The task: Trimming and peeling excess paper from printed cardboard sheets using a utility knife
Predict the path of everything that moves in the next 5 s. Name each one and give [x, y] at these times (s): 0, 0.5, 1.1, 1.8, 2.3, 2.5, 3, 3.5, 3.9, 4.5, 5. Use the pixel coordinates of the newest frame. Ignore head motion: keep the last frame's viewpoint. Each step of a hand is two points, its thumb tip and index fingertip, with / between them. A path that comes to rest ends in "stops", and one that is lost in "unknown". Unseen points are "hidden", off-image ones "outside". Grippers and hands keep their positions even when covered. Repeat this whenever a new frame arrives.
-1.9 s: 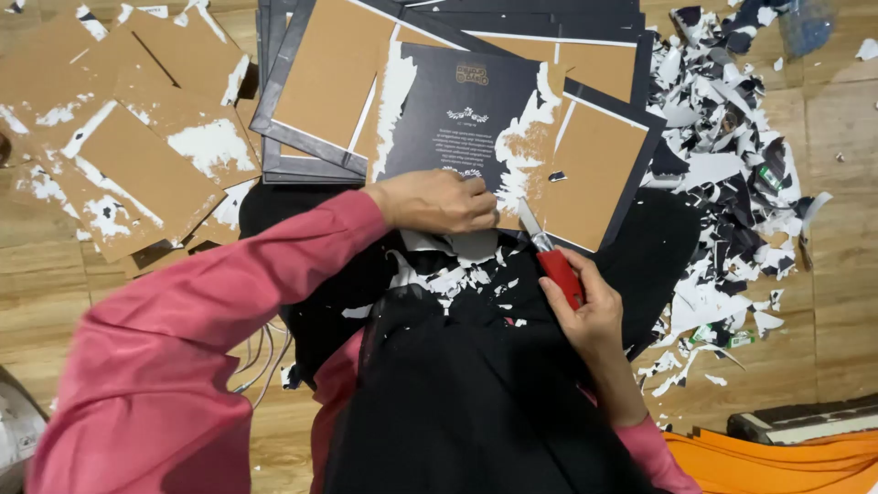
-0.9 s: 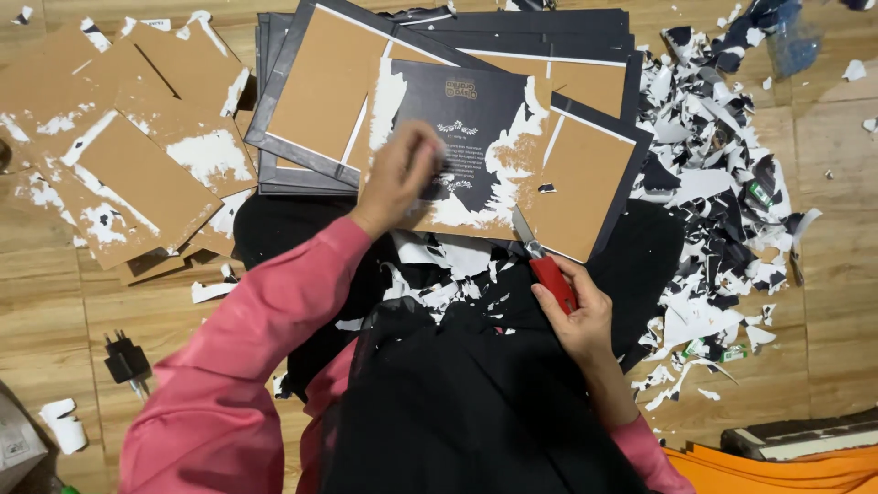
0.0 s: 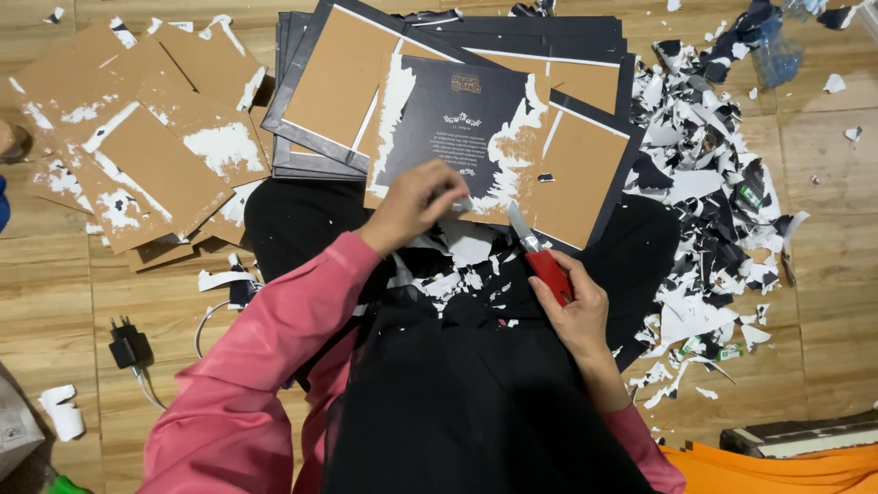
red utility knife: [542, 263] [549, 263] [583, 225] [572, 186] [547, 169] [562, 140] [582, 144] [589, 155] stops
left hand: [465, 195]/[462, 193] [472, 190]/[466, 189] [513, 336]/[517, 341] [502, 122]/[508, 88] [502, 117]/[501, 67] [501, 119]/[500, 69] [537, 108]/[532, 114] [534, 97]/[528, 85] [542, 111]/[538, 117] [544, 143]/[544, 87] [482, 183]/[470, 123]
right hand: [532, 280]/[550, 253] [539, 281]/[557, 253] [571, 246]/[592, 215] [566, 210]/[581, 170] [549, 191]/[557, 158] [558, 162]/[572, 130] [572, 168]/[596, 134] [576, 174]/[594, 155] [574, 176]/[589, 157] [578, 176]/[589, 160] [582, 176]/[592, 159]

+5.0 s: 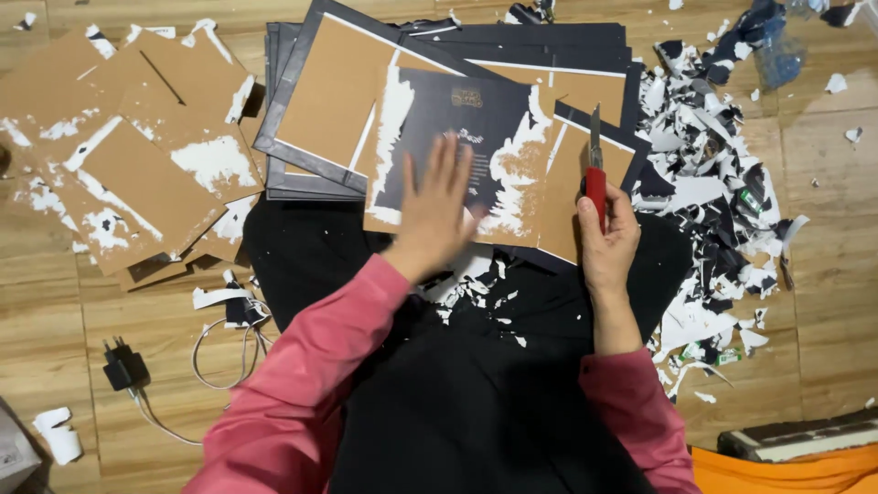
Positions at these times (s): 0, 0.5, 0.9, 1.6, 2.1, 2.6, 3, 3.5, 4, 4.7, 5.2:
red utility knife: [595, 178] [592, 178] [588, 179] [581, 174] [562, 170] [560, 164] [555, 164] [552, 163] [549, 158] [556, 167] [603, 274]
cardboard sheet with torn navy printed paper: [460, 152] [462, 154] [464, 154] [469, 164] [465, 169] [465, 167] [463, 162] [466, 162] [458, 162] [467, 172] [481, 171]
small navy paper scrap: hidden hidden hidden hidden hidden hidden hidden [457, 138] [515, 336] [531, 347] [531, 347]
left hand: [484, 207]/[471, 147] [400, 130]/[391, 126] [405, 127]/[390, 135] [421, 136]/[406, 146] [431, 147]/[405, 141] [436, 141]/[412, 143] [429, 130]/[414, 143] [456, 150]/[444, 156] [502, 314]/[526, 311] [456, 178]/[435, 120] [434, 200]/[409, 163]
right hand: [586, 198]/[596, 181] [581, 197]/[592, 181] [577, 197]/[590, 182] [550, 199]/[580, 178] [526, 199]/[570, 168] [525, 195]/[569, 164] [526, 191]/[569, 159] [525, 194]/[569, 159] [523, 191]/[565, 155] [533, 194]/[572, 166] [581, 278]/[606, 247]

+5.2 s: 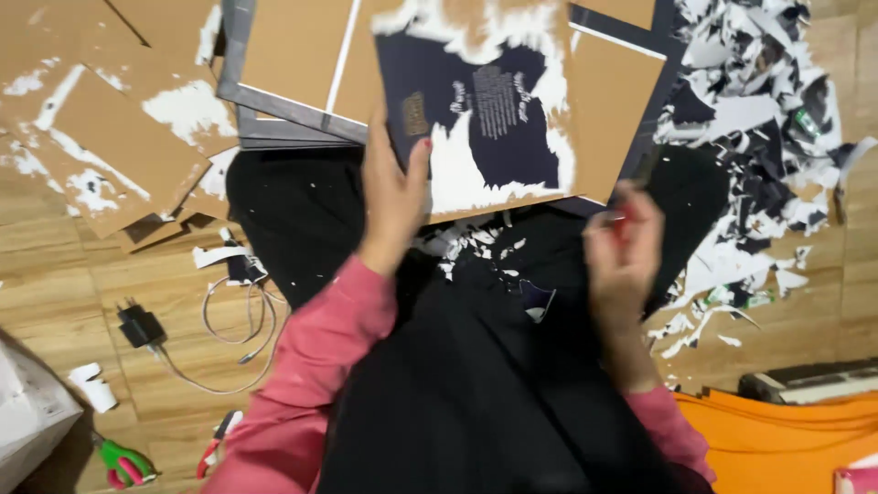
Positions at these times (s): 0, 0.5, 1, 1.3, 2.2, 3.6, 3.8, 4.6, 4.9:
red utility knife: [620, 220] [509, 257] [527, 235] [529, 216] [534, 226] [568, 242] [571, 247] [579, 236] [573, 231]
cardboard sheet with torn navy printed paper: [477, 103] [461, 91] [462, 90] [465, 92] [466, 86] [465, 93] [467, 92] [458, 77] [460, 75]
left hand: [420, 141]/[388, 97] [415, 120]/[405, 68] [460, 90]/[450, 31] [458, 91]/[452, 31] [463, 90]/[452, 30] [532, 203]/[541, 128] [538, 203]/[537, 119] [536, 193]/[533, 109] [535, 193]/[532, 106]
right hand: [594, 225]/[625, 187] [513, 282]/[514, 238] [533, 259]/[533, 216] [532, 243]/[537, 197] [536, 252]/[539, 209] [560, 272]/[576, 223] [571, 274]/[577, 227] [580, 266]/[586, 212] [575, 261]/[581, 216]

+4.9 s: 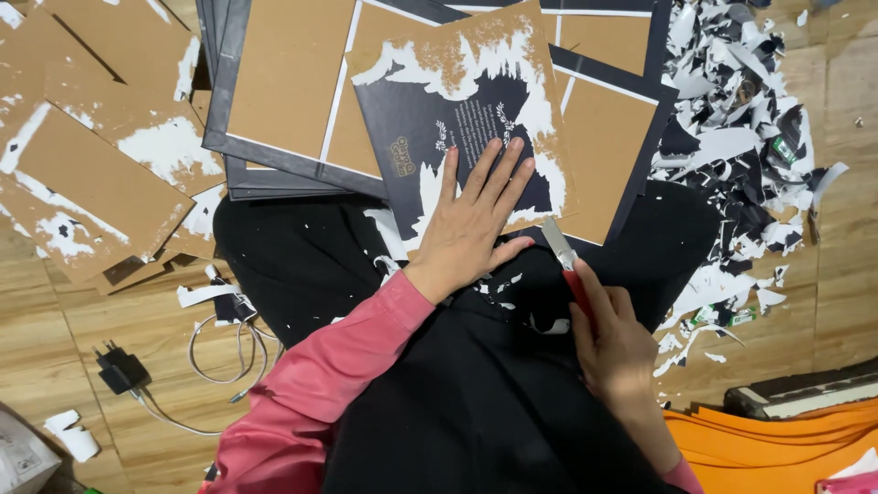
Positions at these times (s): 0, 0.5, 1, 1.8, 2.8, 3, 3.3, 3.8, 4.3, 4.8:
red utility knife: [573, 277] [582, 283] [632, 289] [606, 270] [607, 263] [604, 263] [602, 261] [604, 267] [617, 265] [582, 133]
curled white and navy paper strip: hidden hidden hidden hidden hidden hidden [518, 171] [492, 155] [473, 149] [459, 149]
left hand: [536, 241]/[533, 160] [542, 242]/[539, 164] [557, 210]/[554, 215] [566, 207]/[550, 202] [556, 194]/[538, 175] [545, 189]/[530, 187] [530, 179]/[523, 182] [486, 144]/[491, 156] [446, 129]/[466, 138] [427, 125]/[439, 139]
right hand: [576, 307]/[581, 263] [583, 314]/[584, 263] [630, 316]/[634, 264] [605, 294]/[610, 247] [604, 283]/[613, 242] [600, 283]/[609, 241] [600, 280]/[608, 239] [601, 284]/[610, 243] [596, 287]/[598, 244] [550, 141]/[538, 126]

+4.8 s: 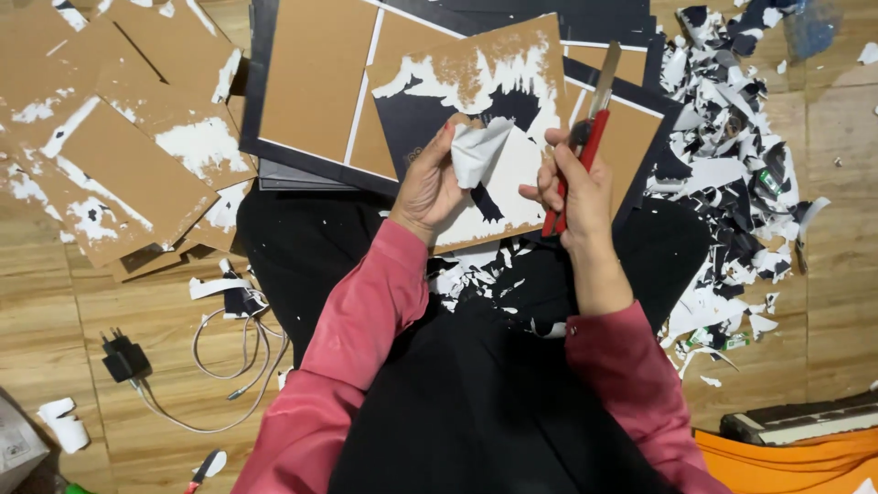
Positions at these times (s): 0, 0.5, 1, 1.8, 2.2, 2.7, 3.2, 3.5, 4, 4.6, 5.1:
red utility knife: [590, 140] [588, 141] [585, 137] [589, 134] [588, 136] [583, 136] [582, 140] [586, 136] [583, 130] [595, 133] [623, 167]
curled white and navy paper strip: [477, 150] [338, 235] [501, 269] stops
wide white and navy paper scrap: hidden hidden hidden [406, 125] [364, 146] [282, 288] [220, 321] stops
left hand: [454, 120]/[463, 134] [428, 175]/[431, 178] [506, 253]/[477, 253] [384, 100]/[400, 89] [324, 127]/[345, 107] [264, 308]/[236, 269] [510, 234]/[469, 158] [537, 215]/[484, 128] [516, 142]/[492, 72] [516, 129]/[512, 33] [556, 45]/[512, 53]
right hand: [560, 145]/[550, 133] [562, 147]/[553, 138] [558, 146]/[545, 139] [559, 138]/[547, 140] [561, 140]/[548, 135] [556, 139]/[546, 136] [559, 140]/[543, 145] [571, 136]/[544, 141] [569, 132]/[544, 138] [579, 133]/[557, 135] [613, 168]/[578, 161]

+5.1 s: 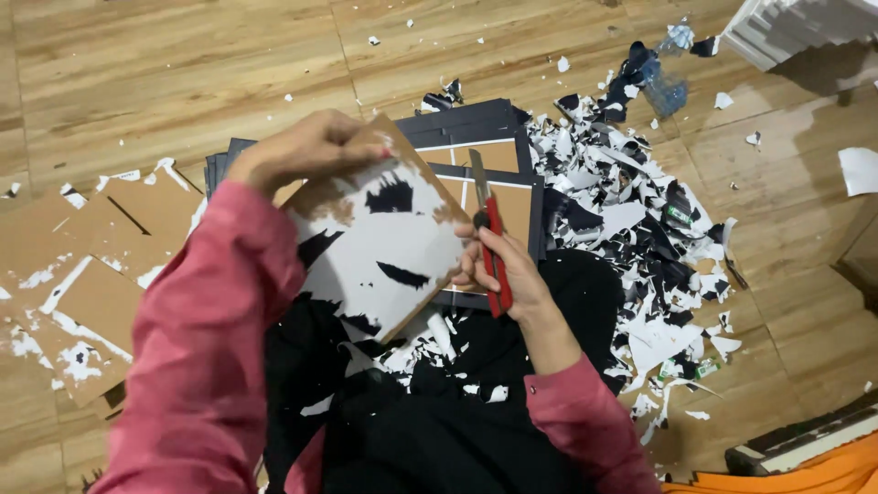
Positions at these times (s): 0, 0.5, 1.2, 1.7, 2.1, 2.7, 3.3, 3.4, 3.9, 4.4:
red utility knife: [490, 228] [486, 313] [473, 360] [461, 353] [455, 351] [461, 338] [463, 336] [462, 335] [459, 327] [534, 316]
cardboard sheet with torn navy printed paper: [370, 231] [393, 247] [395, 241] [399, 239] [401, 237] [396, 233] [397, 233] [395, 232] [375, 235] [379, 237]
left hand: [390, 158]/[366, 167] [372, 330]/[383, 329] [364, 325]/[365, 310] [390, 317]/[383, 291] [406, 324]/[397, 298] [424, 328]/[420, 303] [423, 310]/[419, 299] [421, 309]/[417, 300] [415, 301]/[413, 299] [435, 267]/[434, 270]
right hand: [480, 230]/[457, 230] [479, 332]/[467, 314] [481, 387]/[471, 344] [469, 378]/[459, 337] [459, 377]/[453, 335] [462, 363]/[462, 324] [462, 363]/[462, 323] [463, 361]/[462, 321] [455, 352]/[463, 313] [531, 323]/[541, 286]

